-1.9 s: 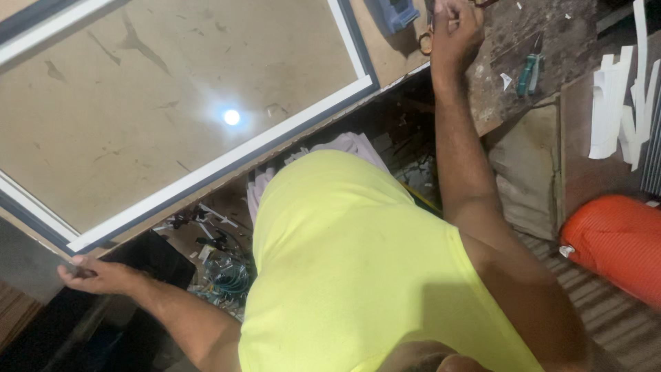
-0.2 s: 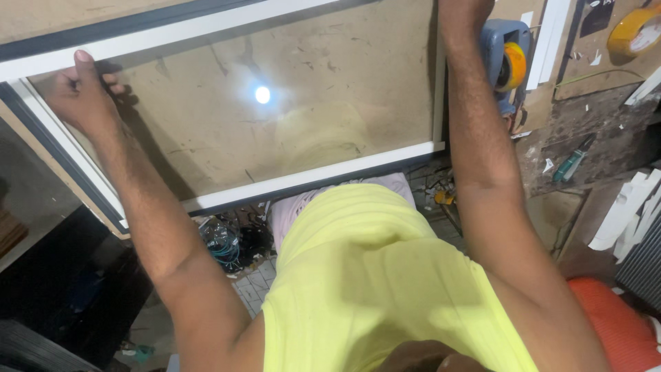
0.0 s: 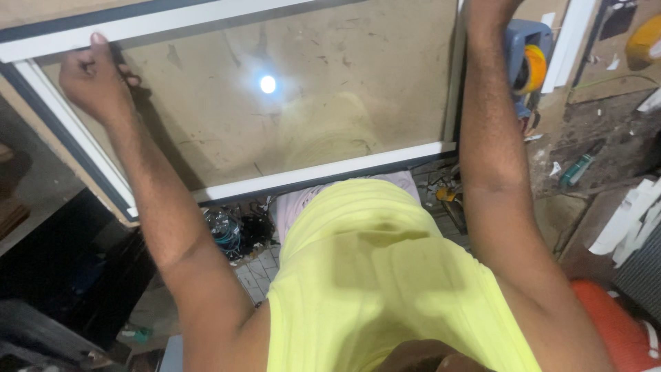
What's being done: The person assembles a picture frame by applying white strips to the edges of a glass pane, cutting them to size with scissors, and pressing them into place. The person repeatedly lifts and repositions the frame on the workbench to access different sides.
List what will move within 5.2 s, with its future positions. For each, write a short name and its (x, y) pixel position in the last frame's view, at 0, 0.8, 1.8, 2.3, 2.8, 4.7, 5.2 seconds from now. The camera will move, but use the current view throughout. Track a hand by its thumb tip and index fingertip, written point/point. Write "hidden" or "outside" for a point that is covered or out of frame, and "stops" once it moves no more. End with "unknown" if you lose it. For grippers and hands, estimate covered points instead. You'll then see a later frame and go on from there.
long white strip: (212, 12) (324, 46) (324, 46) hidden hidden hidden hidden
short white strip: hidden hidden (623, 103) (650, 104) (495, 123) (472, 122) (576, 226)
short white strip: hidden hidden (623, 103) (650, 104) (495, 123) (472, 122) (576, 226)
left hand: (94, 38)/(102, 59) (137, 98)/(142, 99) (510, 134)/(516, 112) unknown

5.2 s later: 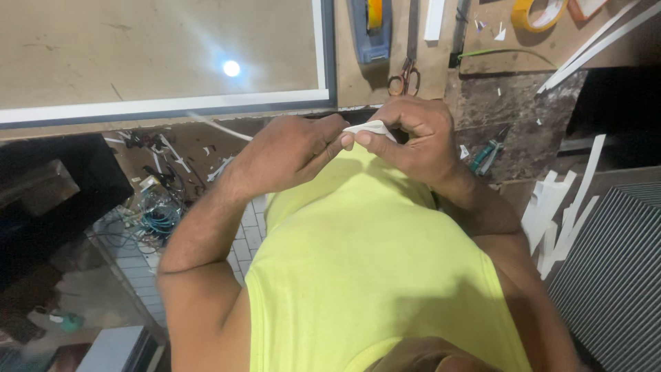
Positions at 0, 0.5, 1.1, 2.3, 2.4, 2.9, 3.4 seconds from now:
orange-handled scissors: (409, 60) (410, 58) (401, 126) (418, 78) (415, 76) (404, 79) (404, 79)
short white strip: (356, 130) (316, 108) (358, 72) (171, 72) (156, 65) (239, 17) (247, 18)
short white strip: (356, 130) (315, 108) (358, 73) (166, 71) (151, 64) (239, 16) (245, 17)
left hand: (348, 143)/(339, 136) (316, 117)/(311, 124) (353, 83)/(349, 92) outside outside (231, 6)/outside outside
right hand: (362, 136)/(368, 128) (399, 82)/(411, 77) (383, 188)/(392, 155) (395, 97)/(413, 110) (394, 96)/(412, 108) (339, 86)/(341, 81) (314, 53)/(318, 48)

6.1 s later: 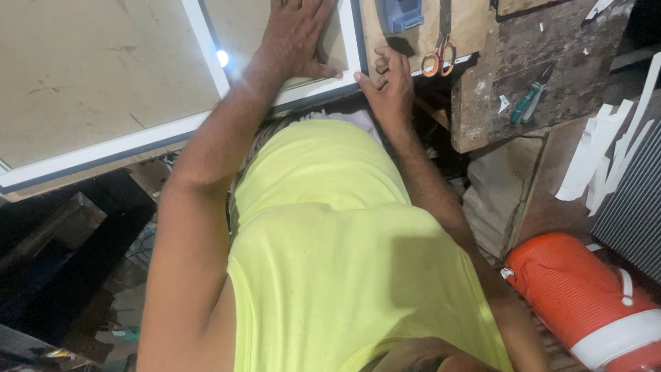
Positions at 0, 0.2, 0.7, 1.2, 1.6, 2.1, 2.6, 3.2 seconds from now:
right hand: (360, 77)/(378, 52) (374, 74)/(372, 73) (358, 78)/(371, 57) (354, 76)/(370, 66) (349, 83)/(367, 71) (353, 93)/(377, 85) (420, 0)/outside (408, 27)/(405, 30)

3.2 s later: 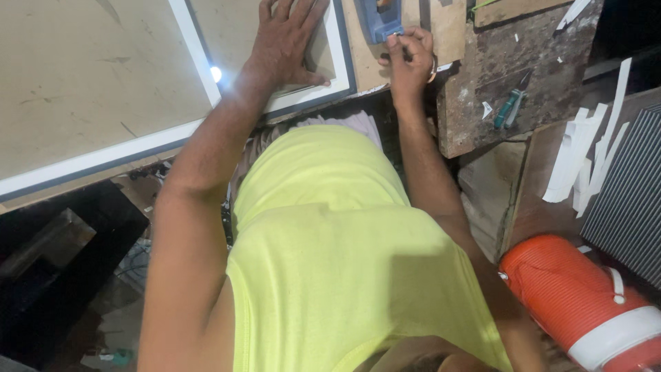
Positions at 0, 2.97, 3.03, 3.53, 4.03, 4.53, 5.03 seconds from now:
short white strip: (185, 30) (185, 30) (185, 30) (185, 30) (185, 30) outside (202, 10)
right hand: (389, 39)/(387, 42) outside outside (399, 34)/(403, 18) (393, 25)/(387, 31) (392, 46)/(396, 43) (301, 128)/(309, 126)

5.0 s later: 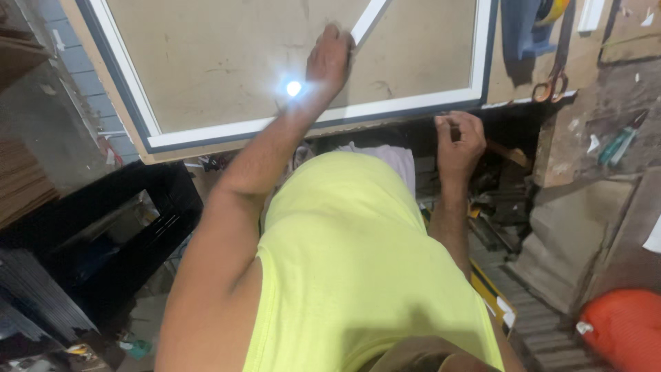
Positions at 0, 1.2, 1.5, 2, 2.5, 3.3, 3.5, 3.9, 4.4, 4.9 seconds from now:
short white strip: (372, 12) (240, 106) (147, 89) (136, 92) (146, 107) (122, 123) (125, 122) (130, 123) stops
left hand: (343, 52)/(346, 44) (229, 118)/(238, 115) (149, 111)/(166, 107) (70, 132)/(83, 131) (93, 126)/(92, 117) (132, 134)/(122, 118) (143, 140)/(126, 109) (149, 143)/(129, 109) stops
right hand: (442, 119)/(450, 119) (266, 138)/(299, 102) (150, 91)/(177, 56) (137, 77)/(154, 81) (154, 89)/(169, 94) (167, 170)/(154, 148) (163, 166)/(144, 143) (157, 159)/(156, 153) (159, 148)/(172, 137) (154, 149)/(152, 138)

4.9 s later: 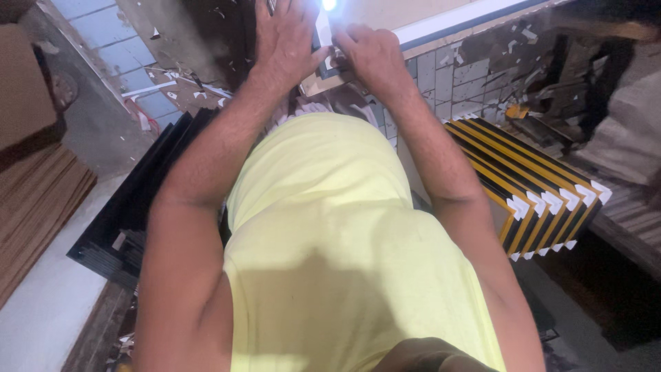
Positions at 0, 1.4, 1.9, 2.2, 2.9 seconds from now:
short white strip: (322, 23) outside stops
left hand: (330, 51)/(315, 3) (327, 84)/(284, 45) (332, 81)/(287, 68) (341, 92)/(304, 94) outside

